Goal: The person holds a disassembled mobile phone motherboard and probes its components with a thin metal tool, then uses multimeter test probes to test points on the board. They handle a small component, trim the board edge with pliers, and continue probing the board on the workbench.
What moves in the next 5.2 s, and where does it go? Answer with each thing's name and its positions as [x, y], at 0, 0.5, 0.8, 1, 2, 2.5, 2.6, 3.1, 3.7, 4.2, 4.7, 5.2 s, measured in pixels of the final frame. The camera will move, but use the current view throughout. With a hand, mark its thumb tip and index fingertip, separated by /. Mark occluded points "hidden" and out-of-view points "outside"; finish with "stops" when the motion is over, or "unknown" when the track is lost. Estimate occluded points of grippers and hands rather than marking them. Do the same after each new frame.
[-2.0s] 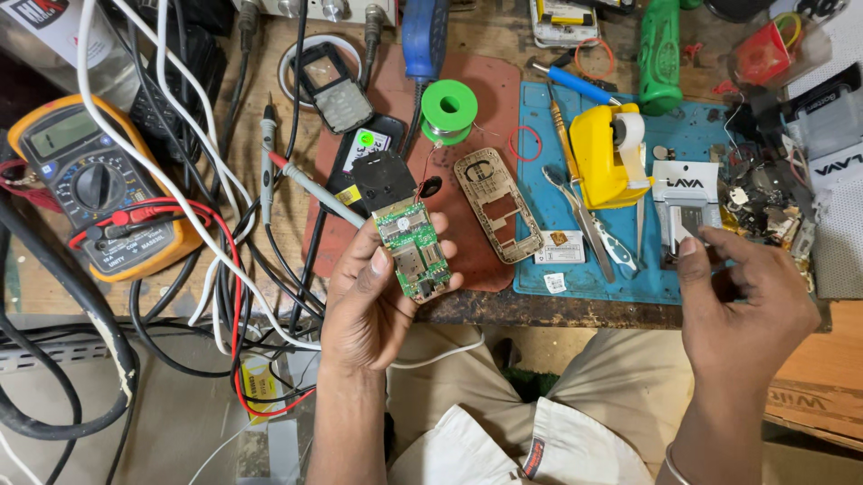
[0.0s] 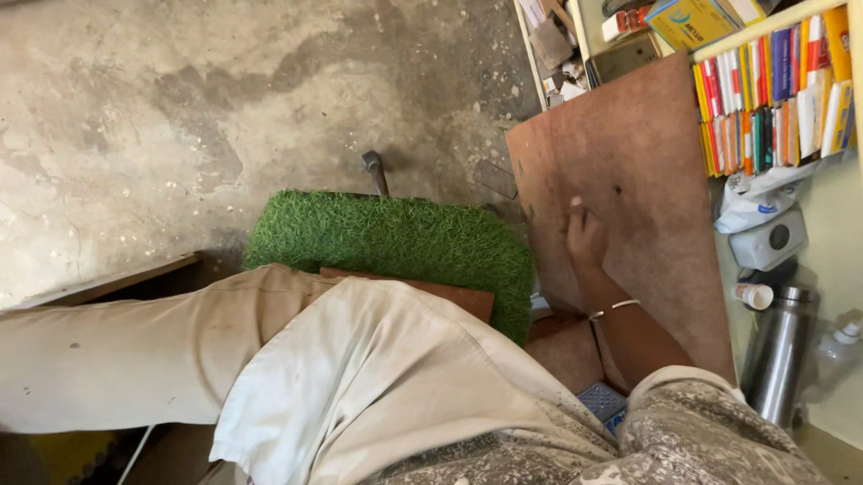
right hand: [571, 183]/[561, 208] [555, 279]/[546, 292] [574, 156]/[554, 175] [483, 11]/[467, 46] outside outside outside outside outside outside outside outside

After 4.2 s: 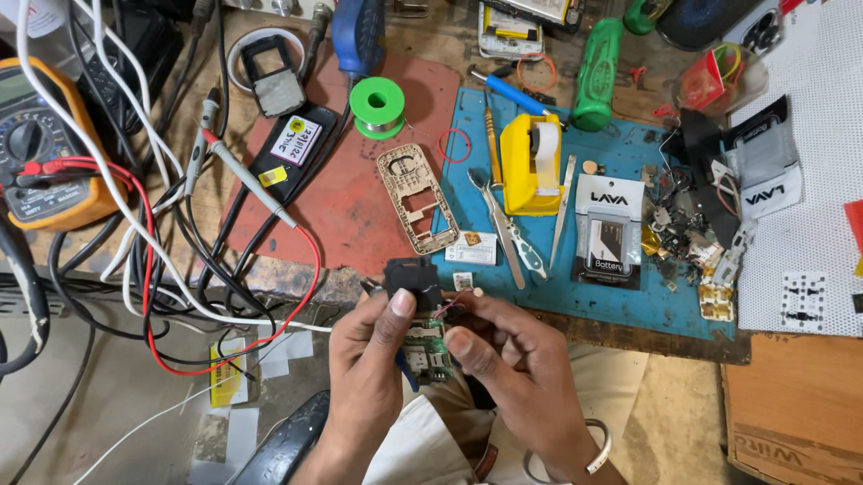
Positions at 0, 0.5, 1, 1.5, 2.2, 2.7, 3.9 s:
green phone motherboard: [421, 323] [399, 308] [384, 292] [374, 244] [396, 245] [433, 259] [322, 220]
blue-handled cutting pliers: [402, 361] [437, 336] [454, 317] [525, 320] [487, 266] [512, 263] [502, 262]
left hand: [402, 300]/[436, 293] [376, 280]/[414, 293] [356, 271]/[393, 248] [327, 218]/[397, 195] [336, 237]/[359, 173] [347, 283]/[401, 301] [300, 230]/[335, 189]
right hand: [458, 333]/[453, 299] [433, 349]/[421, 299] [477, 332]/[452, 313] [470, 352]/[500, 307] [458, 289]/[471, 267] [481, 293]/[497, 265] [491, 285]/[484, 230]

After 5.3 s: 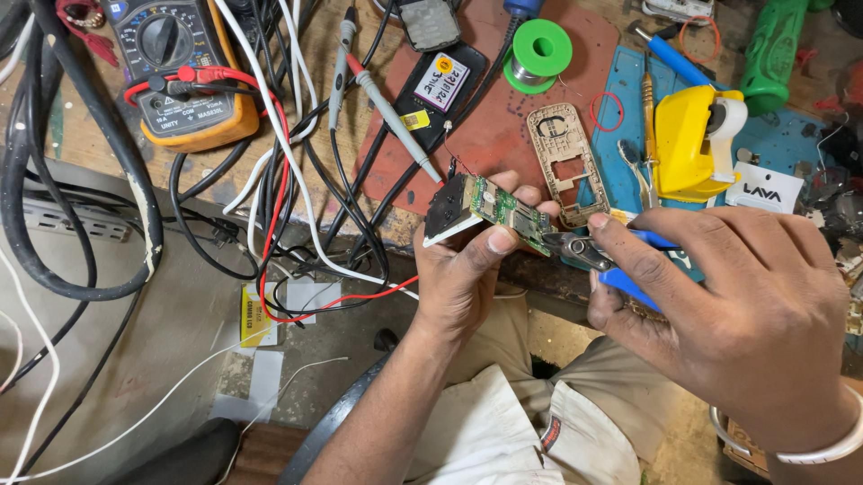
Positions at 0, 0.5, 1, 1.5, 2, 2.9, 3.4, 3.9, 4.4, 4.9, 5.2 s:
green phone motherboard: [496, 212] [499, 211] [497, 206] [511, 217] [507, 218] [501, 213] [503, 212] [509, 214] [536, 245] [519, 234] [521, 236]
blue-handled cutting pliers: [614, 263] [616, 263] [599, 259] [629, 283] [642, 278] [622, 282] [615, 276] [616, 280] [632, 290] [632, 267] [619, 276]
left hand: [509, 234]/[505, 178] [509, 237]/[508, 183] [514, 235]/[510, 181] [529, 251]/[529, 191] [525, 250]/[528, 194] [525, 243]/[520, 193] [525, 243]/[522, 187] [528, 255]/[529, 194] [526, 277]/[560, 232] [495, 237]/[551, 210] [498, 240]/[550, 218]
right hand: [609, 283]/[604, 225] [609, 279]/[602, 226] [603, 284]/[600, 230] [615, 300]/[609, 254] [625, 301]/[618, 241] [610, 298]/[613, 235] [605, 298]/[609, 237] [610, 297]/[615, 240] [629, 318]/[607, 256] [630, 292]/[606, 221] [622, 299]/[602, 237]

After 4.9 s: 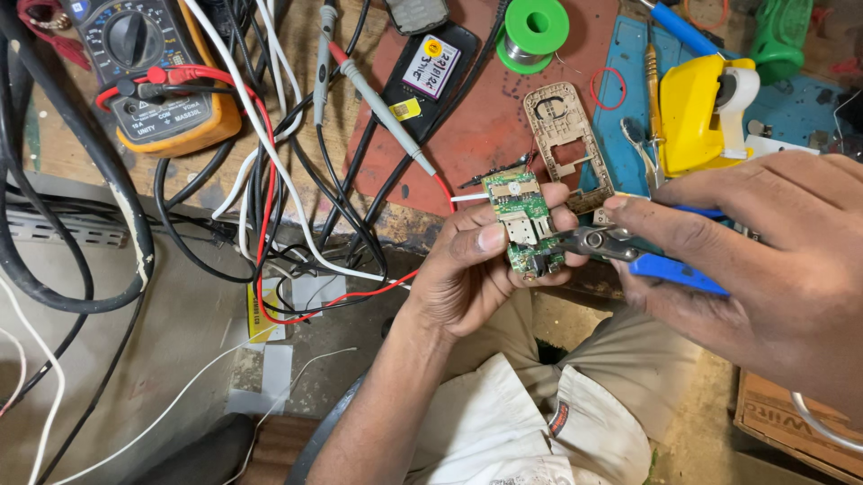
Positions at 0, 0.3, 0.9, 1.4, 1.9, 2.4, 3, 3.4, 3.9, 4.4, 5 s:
green phone motherboard: [522, 222] [524, 225] [531, 236] [536, 254] [549, 267] [550, 263] [537, 239] [517, 230] [512, 218] stops
blue-handled cutting pliers: [641, 253] [624, 271] [599, 274] [596, 291] [603, 300] [613, 296] [736, 222] [761, 207] [752, 191] [777, 212] [777, 212]
curved metal tweezers: [651, 168] [651, 168] [651, 168] [651, 168] [651, 168] [651, 168] [651, 168] [651, 168] [651, 168] [657, 183] [711, 197]
white and green toothbrush: [643, 155] [643, 155] [643, 155] [643, 155] [643, 155] [643, 155] [643, 155] [643, 155] [643, 155] [643, 155] [651, 182]
left hand: [496, 228]/[554, 196] [500, 231]/[554, 204] [502, 249]/[563, 218] [500, 278]/[569, 240] [506, 285]/[584, 254] [514, 272]/[588, 257] [496, 244]/[571, 227] [479, 234]/[555, 208] [485, 229]/[544, 192] [509, 255]/[542, 181] [531, 258]/[526, 176]
right hand: [640, 279]/[613, 207] [631, 287]/[609, 225] [627, 301]/[594, 240] [641, 335]/[605, 265] [632, 337]/[606, 270] [637, 332]/[609, 270] [717, 251]/[744, 177] [740, 223]/[798, 191] [738, 209]/[761, 203] [664, 213]/[674, 208] [685, 189]/[705, 189]

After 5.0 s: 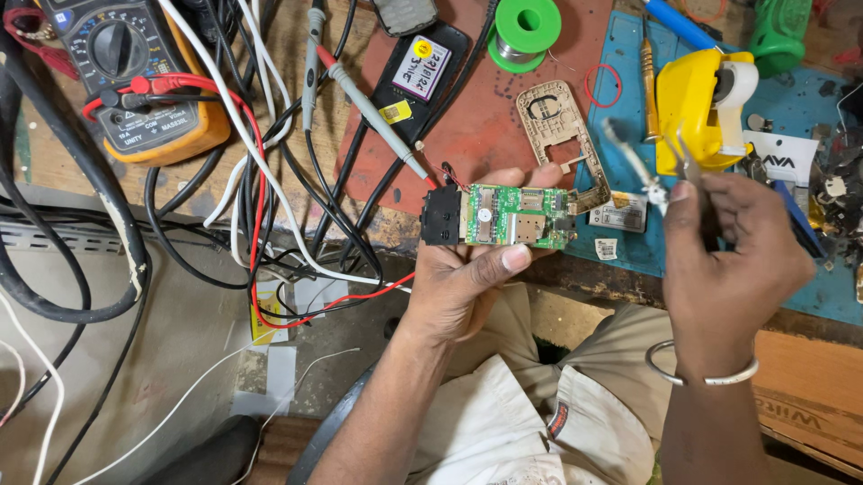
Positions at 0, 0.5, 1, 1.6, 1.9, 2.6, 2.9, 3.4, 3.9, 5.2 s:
green phone motherboard: [502, 217] [489, 212] [489, 219] [483, 226] stops
curved metal tweezers: [699, 195] [716, 258] [618, 299] [619, 303] [633, 308] [632, 305] [625, 313] [637, 301] [632, 307] [626, 318]
left hand: [524, 257]/[519, 174] [519, 242]/[496, 160] [523, 250]/[500, 168] [520, 257]/[492, 191] [525, 256]/[498, 192] [532, 252]/[498, 185] [535, 246]/[500, 183] [532, 248]/[492, 187] [532, 252]/[521, 218] [508, 239]/[523, 233]
right hand: [682, 184]/[702, 184] [728, 263]/[710, 258] [588, 281]/[629, 268] [576, 285]/[606, 256] [569, 286]/[590, 254] [564, 283]/[584, 254] [563, 276]/[576, 252] [589, 278]/[605, 264] [585, 285]/[594, 271] [569, 284]/[573, 270]

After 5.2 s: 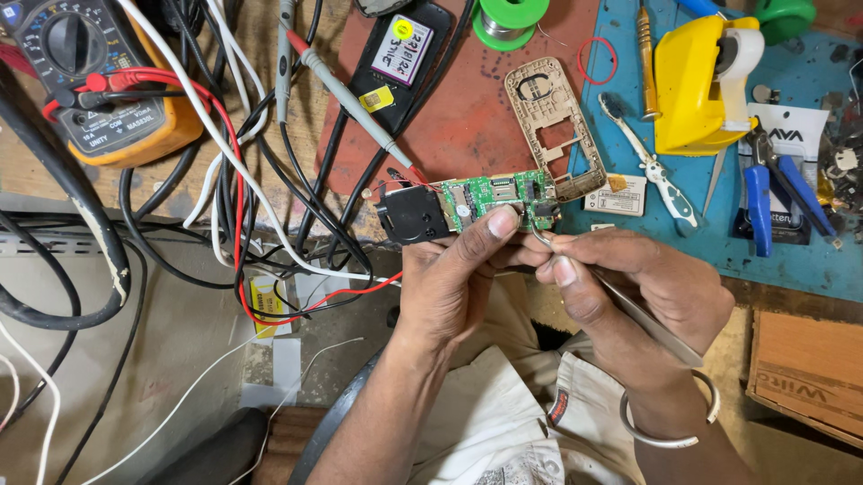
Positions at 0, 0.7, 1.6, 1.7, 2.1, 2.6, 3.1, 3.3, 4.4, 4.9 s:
green phone motherboard: [475, 207] [481, 216] [484, 218] [484, 219] [482, 216] [490, 233] [457, 189] [474, 184] [511, 166] [511, 166]
curved metal tweezers: [618, 296] [623, 318] [655, 321] [655, 320] [640, 311] [679, 370] [701, 323] [716, 283] [675, 207] [675, 207]
grey multimeter probe with red lead: [352, 105] [352, 105] [352, 105] [352, 105] [352, 105] [352, 105] [352, 105] [352, 105] [352, 105] [321, 76]
grey multimeter probe with black lead: [283, 57] [283, 57] [283, 57] [283, 57] [283, 57] [283, 57] [283, 57] [283, 57] [283, 57] [248, 61]
left hand: [500, 219]/[516, 212] [511, 227]/[521, 215] [511, 232]/[530, 218] [515, 231]/[531, 221] [509, 229]/[526, 216] [542, 230]/[537, 211] [476, 211]/[463, 188] [486, 182]/[477, 184] [301, 120]/[263, 90] [267, 159]/[263, 127]
right hand: [564, 263]/[568, 248] [562, 272]/[584, 248] [585, 276]/[595, 251] [588, 277]/[595, 253] [584, 268]/[591, 248] [624, 329]/[636, 308] [661, 293]/[715, 296] [670, 249]/[709, 252] [579, 273]/[598, 271] [359, 128]/[358, 98]

